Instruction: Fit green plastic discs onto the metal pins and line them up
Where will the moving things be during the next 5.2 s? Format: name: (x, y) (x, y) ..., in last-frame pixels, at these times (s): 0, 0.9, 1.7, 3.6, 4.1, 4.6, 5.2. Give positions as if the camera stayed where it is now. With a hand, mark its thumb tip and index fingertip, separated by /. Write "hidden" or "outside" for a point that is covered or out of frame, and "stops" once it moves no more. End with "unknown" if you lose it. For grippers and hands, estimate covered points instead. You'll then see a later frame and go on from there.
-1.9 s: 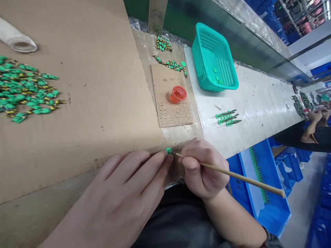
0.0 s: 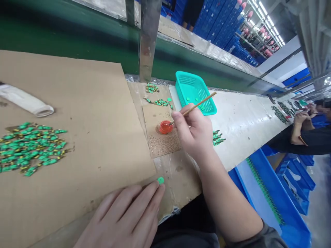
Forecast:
wooden stick with metal needle tip: (193, 108) (205, 118) (210, 195) (192, 105) (186, 106) (195, 112) (209, 185)
right hand: (171, 111)/(175, 122) (180, 121)/(180, 132) (170, 191)/(174, 200) (169, 111)/(177, 123) (165, 115)/(175, 127) (171, 119)/(178, 131) (169, 187)/(173, 195)

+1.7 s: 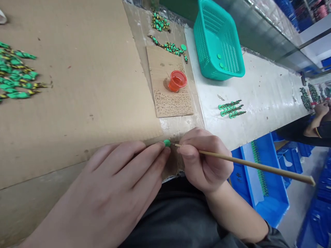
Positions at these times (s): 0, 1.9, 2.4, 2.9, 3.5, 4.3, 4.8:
wooden stick with metal needle tip: (235, 160) (229, 28) (216, 35) (233, 41) (230, 150) (226, 148) (225, 145)
right hand: (179, 149)/(182, 161) (188, 36)/(195, 65) (179, 47)/(192, 74) (190, 49)/(197, 76) (177, 147)/(180, 156) (172, 145)/(177, 156) (173, 145)/(178, 154)

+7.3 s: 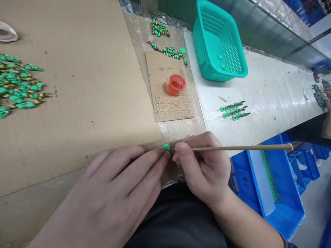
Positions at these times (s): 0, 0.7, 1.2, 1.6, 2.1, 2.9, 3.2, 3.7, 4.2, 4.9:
wooden stick with metal needle tip: (230, 148) (253, 139) (205, 182) (193, 183) (211, 180) (237, 155) (226, 128) (225, 130) (225, 134) (218, 139)
green plastic disc: (167, 147) (167, 147) (175, 158) (171, 158) (168, 151) stops
small green and gold pin figure: hidden hidden hidden hidden hidden (175, 153) (175, 150) (178, 150) (182, 152) (179, 154)
left hand: (152, 182)/(170, 163) (153, 176)/(172, 157) (159, 179)/(171, 166) unknown
right hand: (174, 147)/(182, 158) (216, 132)/(206, 140) (177, 159)/(169, 163) (168, 168)/(175, 165) (185, 161)/(184, 162) (237, 147)/(239, 142) (220, 146)/(221, 142) (215, 145)/(216, 144) (218, 149)/(215, 152) (202, 157)/(187, 153)

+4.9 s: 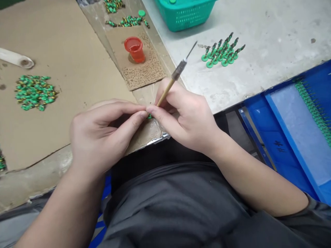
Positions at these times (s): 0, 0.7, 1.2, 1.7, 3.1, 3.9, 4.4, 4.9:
wooden stick with metal needle tip: (171, 83) (165, 102) (173, 97) (183, 81) (150, 112) (147, 83) (227, 64) (219, 99)
green plastic disc: (150, 116) hidden hidden (151, 116) hidden hidden (150, 116) (174, 97)
small green and gold pin figure: (148, 114) hidden hidden (149, 113) hidden hidden (147, 112) (177, 90)
left hand: (147, 112)/(149, 113) (145, 112)/(150, 114) (145, 112)/(151, 114) (146, 114)/(150, 114) (143, 118)/(148, 114) (145, 114)/(146, 118) (143, 118)/(146, 114) unknown
right hand: (149, 102)/(144, 107) (140, 112)/(139, 114) (143, 113)/(139, 114) (152, 98)/(154, 105) (139, 113)/(142, 118) (138, 107)/(137, 112) (185, 77)/(190, 97) (192, 105)/(189, 116)

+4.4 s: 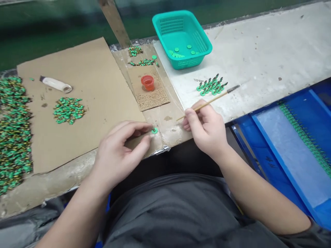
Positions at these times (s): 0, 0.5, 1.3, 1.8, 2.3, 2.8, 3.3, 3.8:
wooden stick with metal needle tip: (210, 101) (208, 122) (239, 132) (243, 132) (232, 134) (235, 137) (242, 130) (208, 103)
green plastic disc: (155, 131) (178, 115) (211, 92) hidden hidden hidden hidden hidden
small green and gold pin figure: (154, 129) (177, 112) (211, 88) hidden hidden hidden hidden hidden
right hand: (183, 108)/(186, 120) (188, 125)/(186, 134) (226, 131)/(221, 140) (232, 131)/(224, 143) (221, 133)/(212, 145) (221, 137)/(217, 147) (235, 135)/(221, 140) (203, 104)/(197, 109)

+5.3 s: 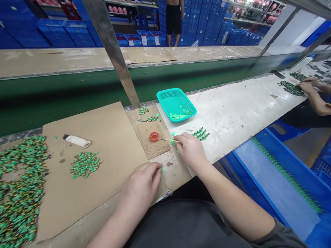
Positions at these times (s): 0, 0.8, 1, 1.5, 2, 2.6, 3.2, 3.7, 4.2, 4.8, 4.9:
wooden stick with metal needle tip: (172, 141) (206, 157) (193, 149) (171, 123) (170, 124) (172, 125) (163, 121) (160, 121) (160, 122) (181, 167) (178, 177)
left hand: (158, 170)/(160, 172) (156, 186)/(162, 176) (157, 190)/(163, 176) (157, 193)/(160, 178) (156, 199)/(162, 180) (154, 193)/(157, 180) (156, 193)/(159, 181) unknown
right hand: (176, 142)/(171, 140) (190, 155)/(179, 152) (185, 147)/(179, 152) (155, 127)/(160, 130) (156, 128)/(159, 131) (160, 130)/(160, 135) (149, 130)/(158, 136) (148, 130)/(160, 137) (147, 131)/(159, 137) (159, 166)/(161, 170) (158, 176)/(161, 180)

